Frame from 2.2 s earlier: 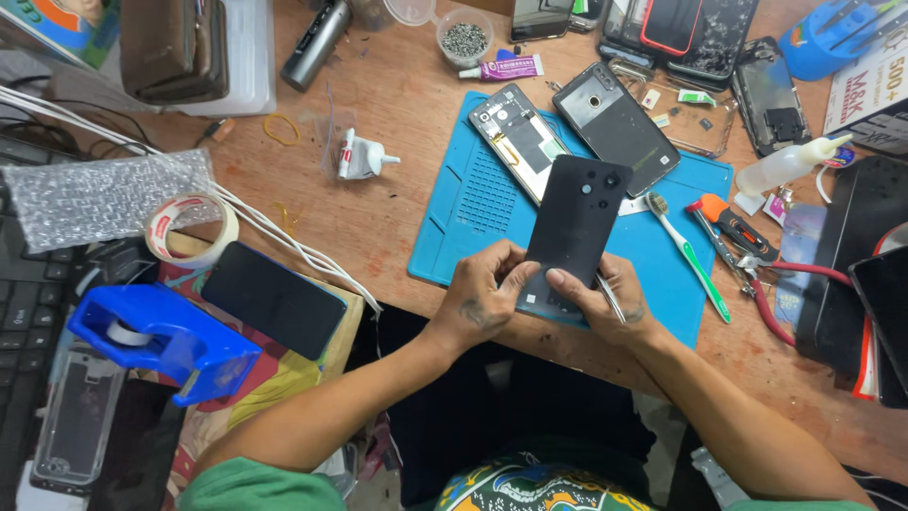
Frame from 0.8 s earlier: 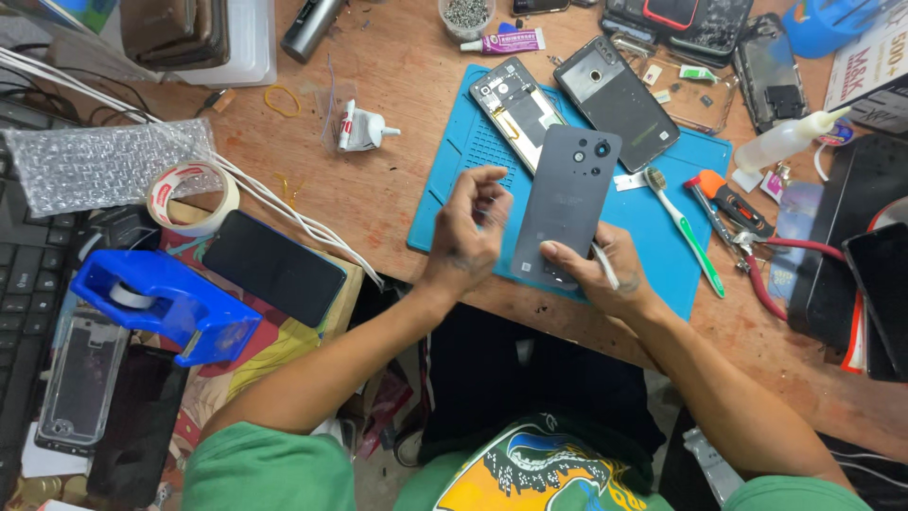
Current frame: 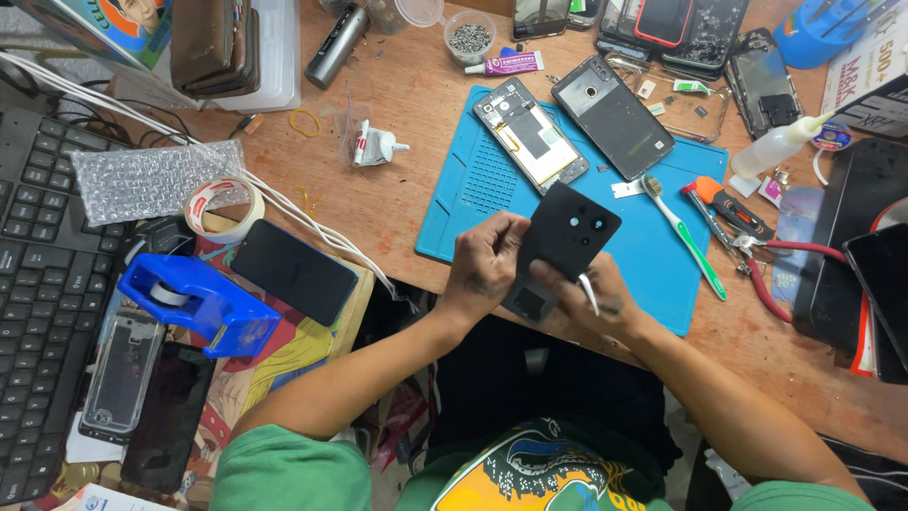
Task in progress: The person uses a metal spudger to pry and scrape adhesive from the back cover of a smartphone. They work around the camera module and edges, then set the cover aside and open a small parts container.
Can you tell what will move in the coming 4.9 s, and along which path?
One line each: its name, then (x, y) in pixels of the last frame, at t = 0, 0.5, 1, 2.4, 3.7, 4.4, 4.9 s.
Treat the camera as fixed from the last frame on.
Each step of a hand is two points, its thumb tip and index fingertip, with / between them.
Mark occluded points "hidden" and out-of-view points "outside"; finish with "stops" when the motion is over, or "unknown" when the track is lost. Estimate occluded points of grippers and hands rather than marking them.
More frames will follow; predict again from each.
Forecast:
dark grey phone back cover: (559, 251) (627, 226) (594, 240) (601, 202) (464, 159) (431, 133) (430, 132)
metal spudger: (587, 294) (668, 278) (637, 285) (634, 254) (645, 255) (534, 392) (538, 373)
left hand: (529, 222)/(528, 229) (549, 272)/(537, 294) (535, 266)/(527, 282) (534, 261)/(530, 262) (440, 188)/(448, 210) (424, 176)/(434, 189) (426, 176)/(435, 187)
right hand: (535, 273)/(533, 276) (628, 215)/(618, 223) (585, 243)/(584, 254) (589, 232)/(589, 221) (625, 237)/(611, 273) (518, 392)/(497, 359) (506, 365)/(492, 344)

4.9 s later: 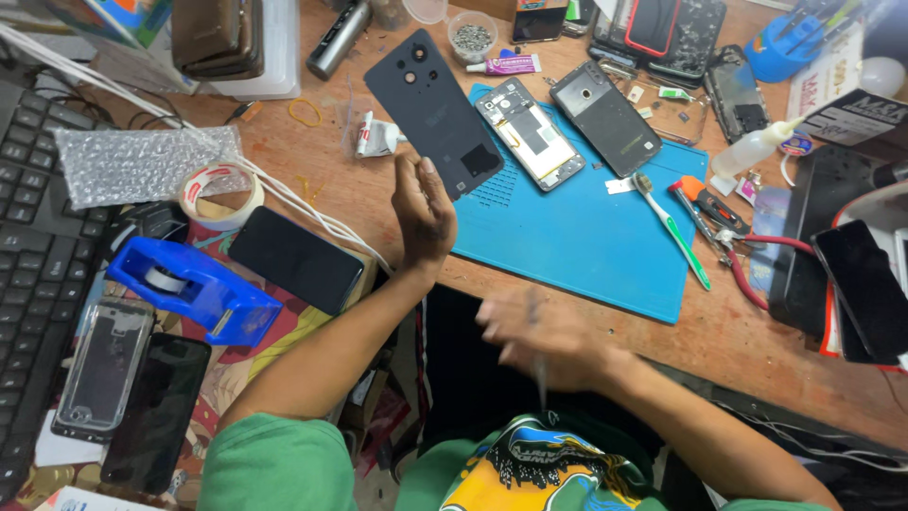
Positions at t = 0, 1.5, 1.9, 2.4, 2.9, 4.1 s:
dark grey phone back cover: (433, 114) (445, 113) (436, 133) (422, 132) (433, 126) (433, 126)
metal spudger: (538, 355) (567, 261) (651, 239) (643, 238) (660, 241) (721, 220)
left hand: (427, 159)/(434, 171) (429, 153)/(438, 163) (412, 135)/(413, 142) (421, 157)/(394, 128) (479, 189)/(478, 174) (500, 202)/(500, 195)
right hand: (505, 349)/(493, 327) (538, 248)/(525, 260) (613, 231)/(608, 223) (638, 257)/(621, 239) (665, 242)/(654, 238) (521, 199)/(558, 127)

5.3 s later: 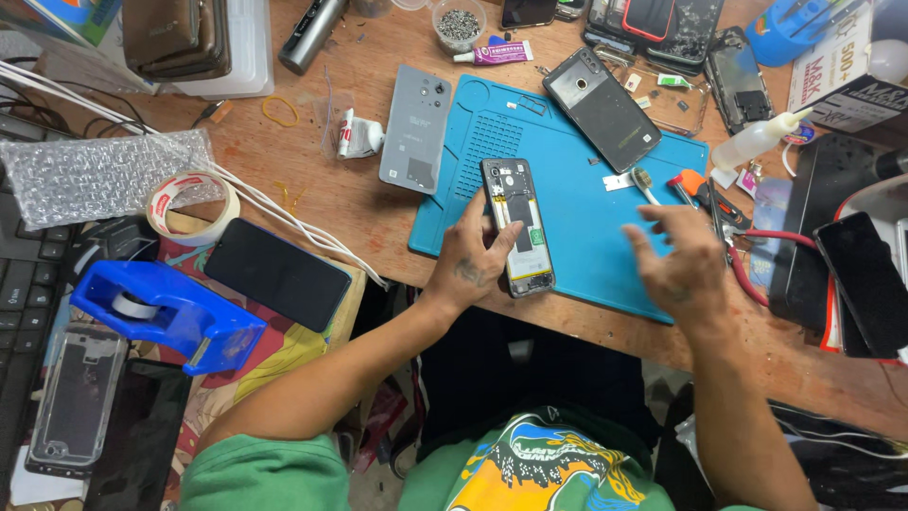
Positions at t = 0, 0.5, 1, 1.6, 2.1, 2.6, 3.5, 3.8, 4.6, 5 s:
opened smartphone with exposed battery: (518, 227) (521, 215) (532, 214) (527, 215) (527, 215) (527, 215) (527, 215) (527, 215) (536, 214) (581, 198)
red-capped precision screwdriver: (685, 197) (684, 198) (613, 202) (604, 207) (605, 202) (613, 200) (621, 216) (622, 207) (647, 212) (647, 212)
brown leather wallet: (176, 38) (176, 38) (176, 38) (184, 28) outside outside (311, 1) (308, 23) stops
translucent hinged parts container: (244, 54) (244, 54) (244, 54) (244, 54) (244, 54) (244, 54) (324, 33) (508, 279) (475, 295) (511, 280)
left hand: (518, 224)/(505, 189) (517, 221)/(495, 172) (526, 235)/(514, 186) outside (269, 3)/outside outside (361, 73)/(238, 21) (504, 314)/(412, 270) (488, 326)/(413, 306) (515, 319)/(448, 278)
right hand: (629, 232)/(644, 214) (683, 210)/(696, 208) (608, 204)/(618, 191) (599, 210)/(605, 196) (599, 209)/(606, 193) (606, 211)/(613, 194) (610, 216)/(619, 193) (597, 193)/(602, 174) (510, 307)/(509, 269) (582, 247)/(583, 236)

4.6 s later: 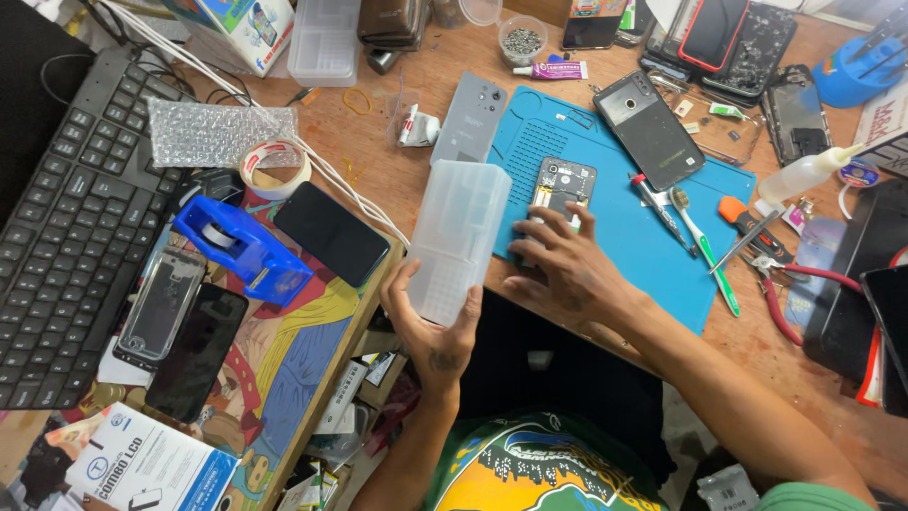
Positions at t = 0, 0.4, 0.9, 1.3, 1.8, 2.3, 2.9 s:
opened smartphone with exposed battery: (556, 212) (601, 202) (612, 203) stops
translucent hinged parts container: (457, 241) (494, 239) (496, 221) (494, 218) (487, 207) (483, 206) (466, 198)
left hand: (481, 290)/(420, 262) (512, 295)/(455, 244) (494, 277)/(468, 224) (496, 272)/(468, 220) (426, 167)/(437, 192) (441, 232)/(453, 198) (444, 221)/(449, 199)
right hand: (513, 288)/(518, 254) (589, 243)/(591, 233) (522, 261)/(522, 242) (534, 257)/(527, 248) (524, 261)/(527, 251) (558, 97)/(557, 81) (471, 113)/(423, 66)

